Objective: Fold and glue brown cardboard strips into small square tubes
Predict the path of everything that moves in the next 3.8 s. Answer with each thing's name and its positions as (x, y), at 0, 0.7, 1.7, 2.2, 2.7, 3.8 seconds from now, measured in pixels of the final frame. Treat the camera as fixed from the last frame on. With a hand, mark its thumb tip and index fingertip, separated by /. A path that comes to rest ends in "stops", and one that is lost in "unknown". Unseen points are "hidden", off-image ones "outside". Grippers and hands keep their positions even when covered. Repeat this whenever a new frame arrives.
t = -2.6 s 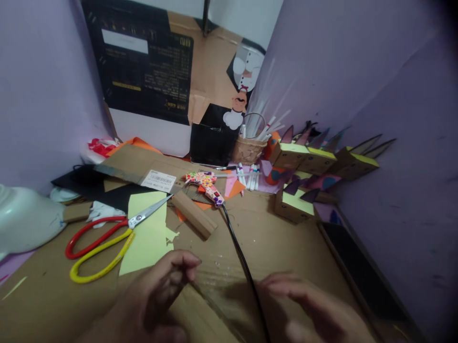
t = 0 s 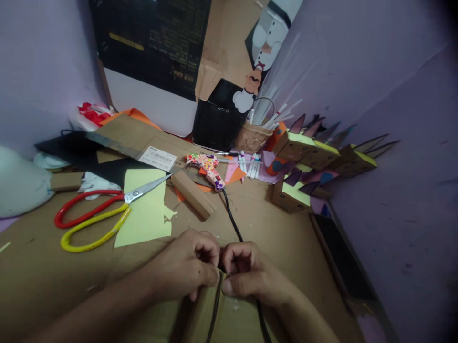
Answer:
folded brown cardboard strip: (207, 314) (207, 315) (228, 228) (218, 235) (224, 243) (225, 244)
left hand: (214, 279)/(213, 276) (222, 268)/(217, 275) (207, 235)/(201, 203) (204, 238)/(202, 233) (205, 253)/(210, 248) (205, 249)/(209, 254)
right hand: (221, 295)/(230, 276) (216, 292)/(225, 269) (259, 236)/(260, 239) (243, 241)/(252, 234) (229, 258)/(237, 251) (232, 258)/(234, 254)

